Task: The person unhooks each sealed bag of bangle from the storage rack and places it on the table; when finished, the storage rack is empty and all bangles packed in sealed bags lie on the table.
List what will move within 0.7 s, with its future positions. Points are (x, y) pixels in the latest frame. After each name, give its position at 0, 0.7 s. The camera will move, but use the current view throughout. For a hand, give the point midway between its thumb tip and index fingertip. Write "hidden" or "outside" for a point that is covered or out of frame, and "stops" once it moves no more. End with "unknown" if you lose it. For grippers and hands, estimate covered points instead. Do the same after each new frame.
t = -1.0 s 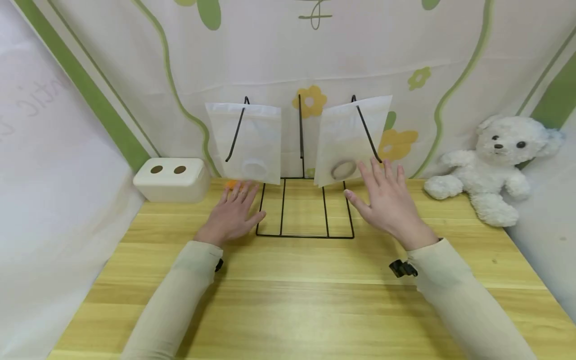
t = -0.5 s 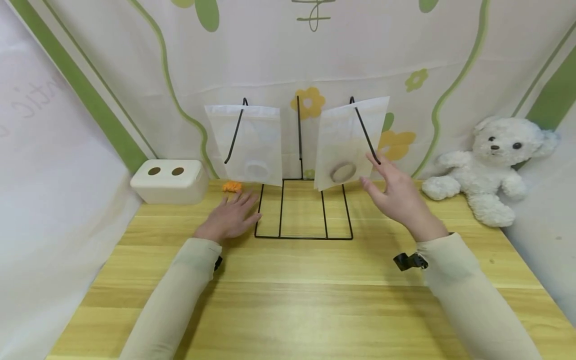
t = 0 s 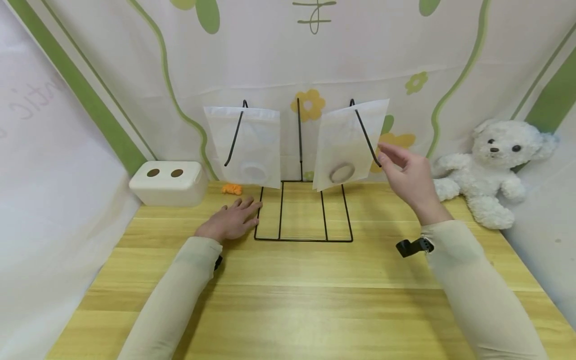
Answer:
right hand: (380, 148) (388, 116)

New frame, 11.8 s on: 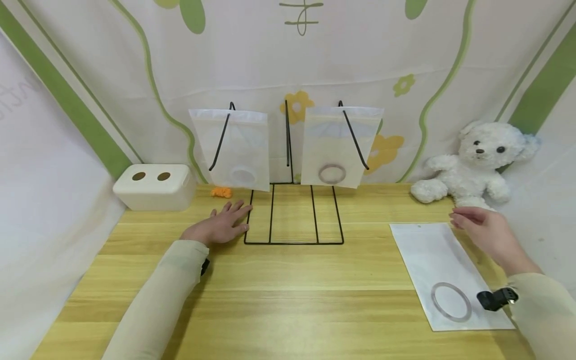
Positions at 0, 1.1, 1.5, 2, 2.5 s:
right hand: (456, 213) (412, 155) (398, 140) (389, 122) unknown

